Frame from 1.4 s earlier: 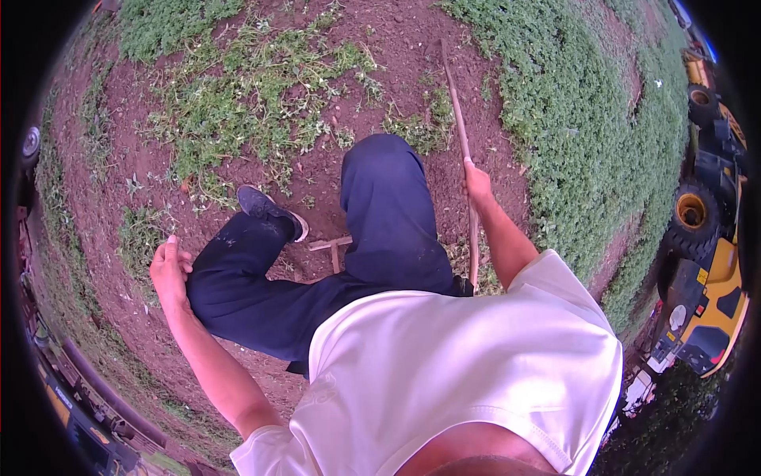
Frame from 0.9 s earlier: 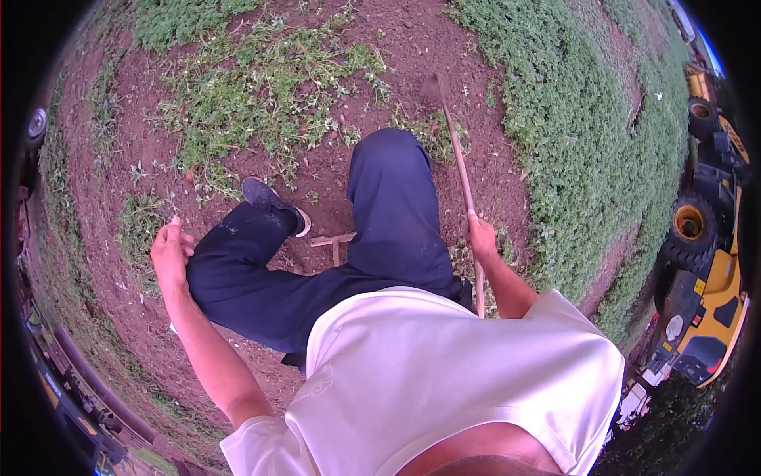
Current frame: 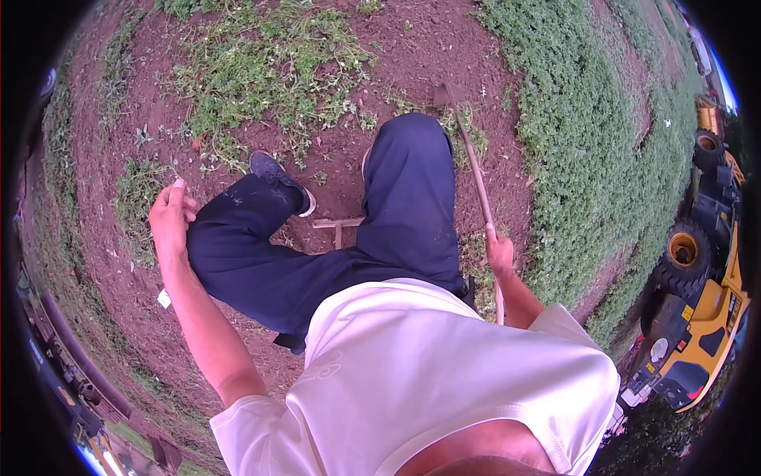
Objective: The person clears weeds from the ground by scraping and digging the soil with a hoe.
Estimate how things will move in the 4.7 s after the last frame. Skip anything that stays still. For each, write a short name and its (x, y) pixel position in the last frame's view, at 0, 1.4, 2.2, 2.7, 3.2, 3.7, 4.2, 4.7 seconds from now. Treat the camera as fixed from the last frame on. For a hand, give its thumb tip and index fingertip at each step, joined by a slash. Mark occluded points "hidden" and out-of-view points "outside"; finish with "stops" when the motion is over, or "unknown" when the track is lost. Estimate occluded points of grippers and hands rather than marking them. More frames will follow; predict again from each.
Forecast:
wooden-handled hoe: (485, 208) (341, 79) (243, 137) (373, 82) (483, 125) (288, 65) (398, 93) (406, 103)
loose pile of cut weeds: (271, 71) (271, 71) (271, 71) (275, 61) (289, 75) (267, 71) (305, 73) (301, 80)
left hand: (181, 180)/(188, 190) (149, 217)/(156, 212) (134, 242)/(141, 233) (135, 235)/(141, 227) (139, 230)/(147, 221) (141, 222)/(150, 215) (148, 207)/(157, 202) unknown
right hand: (490, 227)/(489, 241) (381, 78)/(405, 84) (247, 135)/(273, 124) (414, 82)/(441, 89) (511, 139)/(529, 156) (306, 65)/(330, 74) (445, 120)/(452, 131) (452, 150)/(459, 162)

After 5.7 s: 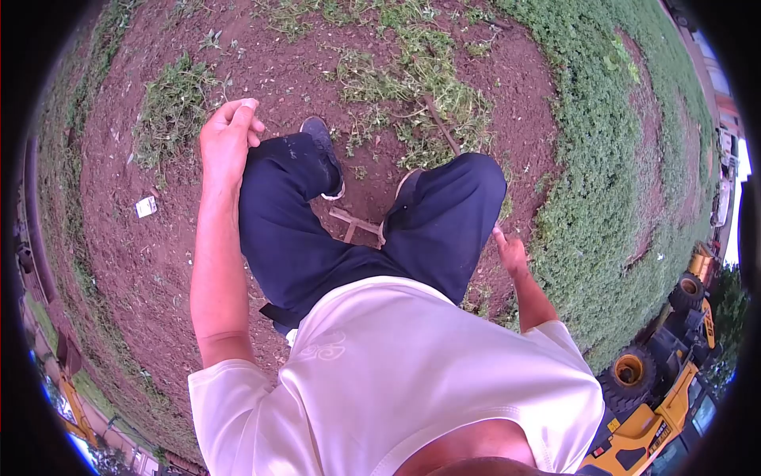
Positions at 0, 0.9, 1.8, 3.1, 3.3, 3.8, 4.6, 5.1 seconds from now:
wooden-handled hoe: (454, 146) (457, 149) (442, 148) (446, 142) (426, 122) (439, 159) (427, 125) (372, 74)
loose pile of cut weeds: (419, 86) (425, 97) (432, 99) (429, 97) (429, 97) (430, 97) (410, 79) (410, 79)
left hand: (250, 103)/(258, 103) (259, 101)/(266, 103) (259, 99)/(264, 102) (251, 101)/(258, 104) (248, 107)/(252, 110) (239, 100)/(247, 105) (229, 104)/(238, 106) (217, 108)/(226, 111)
right hand: (498, 230)/(500, 244) (500, 233)/(502, 243) (479, 191)/(479, 193) (471, 164)/(468, 174) (444, 144)/(446, 152) (481, 208)/(481, 214) (449, 140)/(464, 157) (384, 80)/(406, 95)

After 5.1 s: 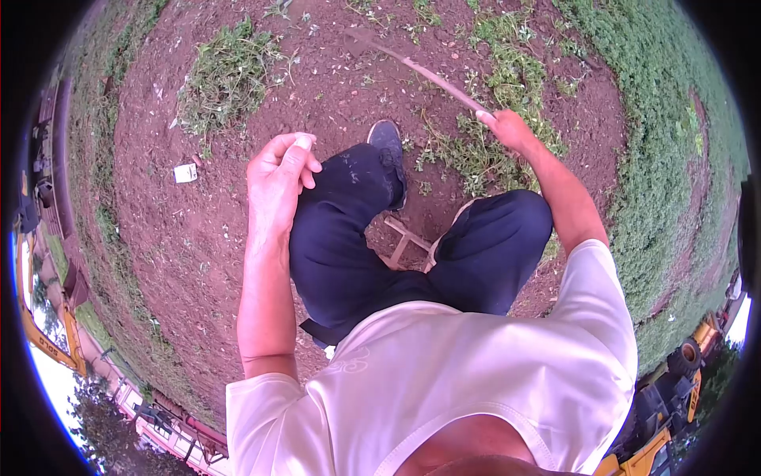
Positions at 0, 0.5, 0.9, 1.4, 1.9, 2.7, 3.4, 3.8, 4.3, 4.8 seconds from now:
wooden-handled hoe: (468, 101) (496, 136) (501, 153) (515, 192) (539, 87) (537, 240) (508, 327) (515, 316) (508, 324) (496, 348)
loose pile of cut weeds: (505, 113) (505, 113) (505, 113) (527, 146) (512, 133) (540, 176) (549, 240) (551, 261) (546, 253) (531, 286)
left hand: (302, 136)/(312, 138) (304, 143)/(312, 141) (310, 141)/(317, 143) (361, 139)/(364, 141) unknown
right hand: (481, 114)/(497, 133) (509, 154)/(518, 172) (514, 175)/(521, 187) (528, 250)/(518, 248) (544, 105)/(539, 122) (535, 262)/(524, 272) (500, 346)/(487, 352) (510, 330)/(496, 335) (504, 343)/(494, 350) (489, 370)/(475, 377)

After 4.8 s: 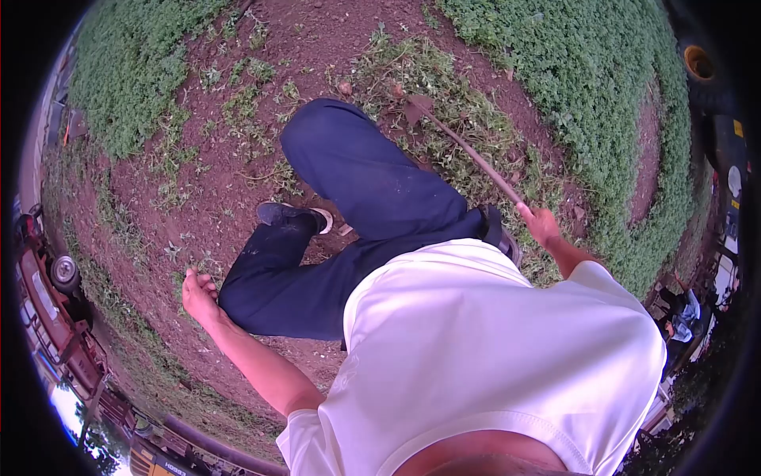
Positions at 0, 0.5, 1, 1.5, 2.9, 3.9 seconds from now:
wooden-handled hoe: (499, 181) (465, 140) (505, 206) (483, 141) (263, 27) (257, 60)
loose pile of cut weeds: (440, 113) (437, 112) (481, 146) (464, 124) stops
right hand: (520, 204)/(529, 220) (478, 156)/(492, 176) (522, 230)/(531, 253) (489, 155)/(496, 182) (259, 29)/(271, 38) (255, 61)/(273, 68)

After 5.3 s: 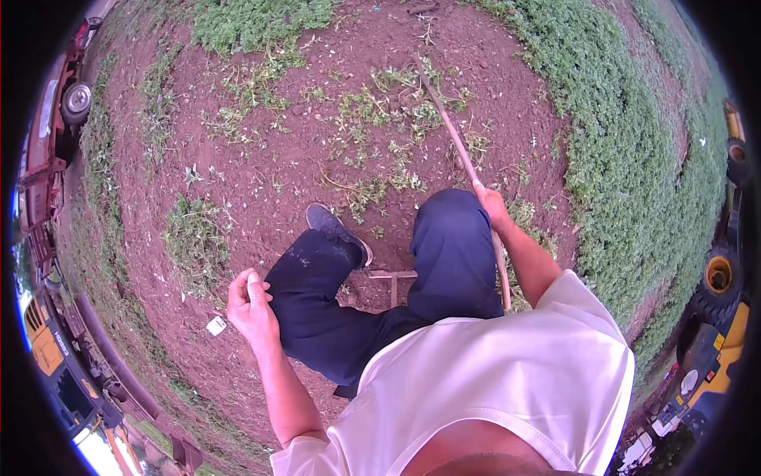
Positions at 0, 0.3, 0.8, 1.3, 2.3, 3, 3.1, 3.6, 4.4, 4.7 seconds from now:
wooden-handled hoe: (473, 176) (492, 237) (486, 211) (468, 145) (499, 184) (512, 160) (508, 153) (521, 289) (451, 168) (443, 174)
left hand: (253, 277)/(252, 271) (257, 275)/(256, 270) (248, 280)/(248, 277) (253, 271)/(252, 267) (257, 267)/(257, 263) (265, 266)/(263, 263) (265, 266)/(263, 263) (272, 264)/(269, 260) (257, 273)/(255, 269) (256, 281)/(254, 276)
right hand: (476, 183)/(477, 204) (499, 253)/(497, 270) (492, 226)/(495, 245) (469, 148)/(471, 169) (500, 189)/(499, 209) (513, 169)/(507, 189) (510, 160)/(505, 180) (523, 314)/(518, 327) (460, 177)/(470, 191) (451, 186)/(456, 196)

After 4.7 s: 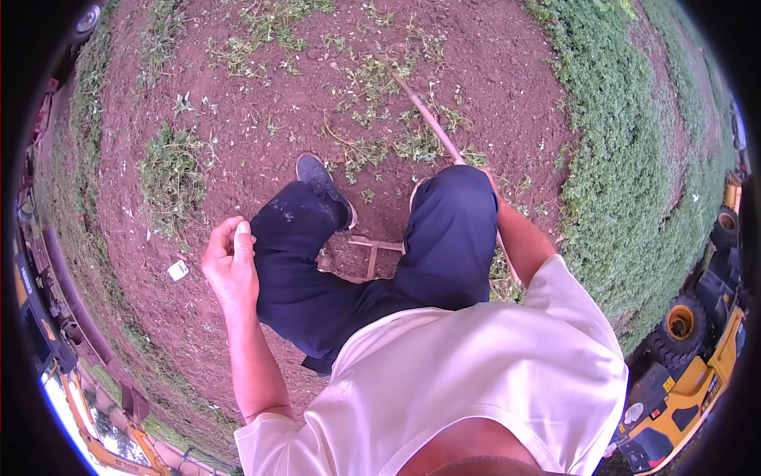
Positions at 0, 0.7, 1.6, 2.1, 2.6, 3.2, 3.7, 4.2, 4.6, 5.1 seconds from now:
wooden-handled hoe: (453, 152) (422, 124) (433, 138) (424, 149) (430, 75) (489, 191) (455, 93) (486, 185) (479, 140) (471, 73)
left hand: (243, 224)/(240, 218) (234, 228)/(231, 221) (237, 225)/(232, 220) (233, 227)/(229, 222) (237, 223)/(234, 218) (248, 220)/(245, 215) (252, 211)/(249, 208) (255, 213)/(252, 209) (254, 213)/(250, 209) (262, 204)/(257, 200)
right hand: (460, 166)/(460, 177) (431, 135)/(445, 150) (446, 153)/(449, 169) (436, 159)/(446, 179) (430, 78)/(437, 102) (497, 231)/(493, 248) (455, 92)/(455, 117) (493, 211)/(491, 227) (480, 146)/(481, 167) (473, 79)/(477, 98)

